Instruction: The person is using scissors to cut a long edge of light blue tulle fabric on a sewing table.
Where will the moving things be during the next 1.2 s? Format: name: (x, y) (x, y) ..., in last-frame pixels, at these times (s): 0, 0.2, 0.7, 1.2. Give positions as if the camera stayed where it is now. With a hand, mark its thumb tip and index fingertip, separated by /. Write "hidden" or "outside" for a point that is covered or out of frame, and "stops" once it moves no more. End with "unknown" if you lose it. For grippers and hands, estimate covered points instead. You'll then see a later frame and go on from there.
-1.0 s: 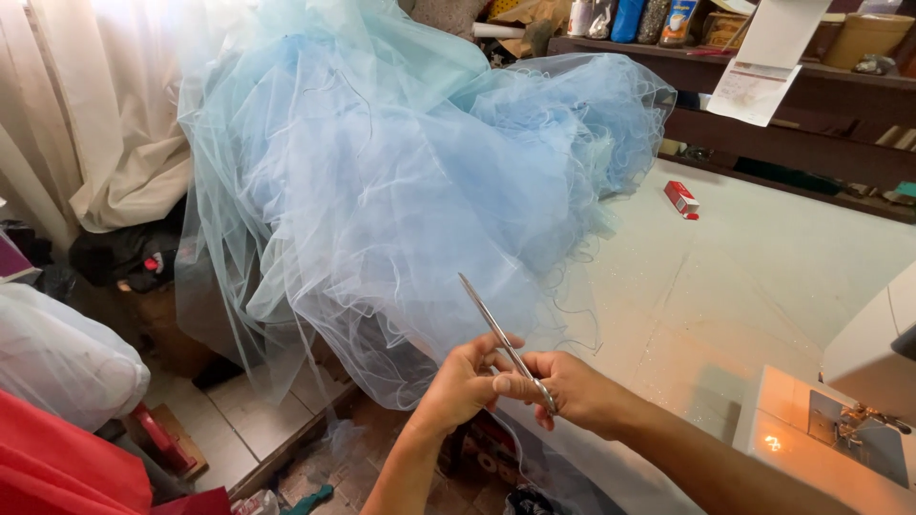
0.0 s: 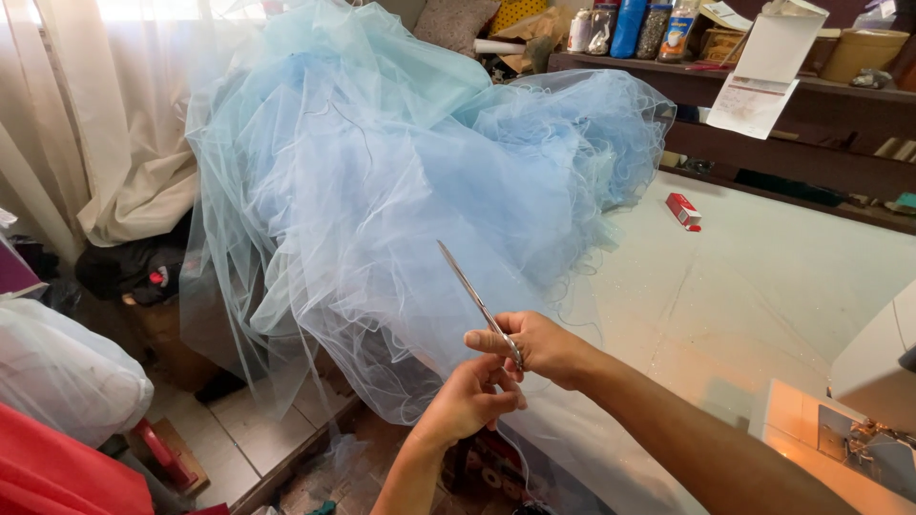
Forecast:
silver metal scissors: (484, 310) (473, 300) (463, 282) (479, 250)
right hand: (465, 341)/(492, 351) (454, 331)/(476, 337) (444, 311)/(461, 320) (459, 290)/(489, 295)

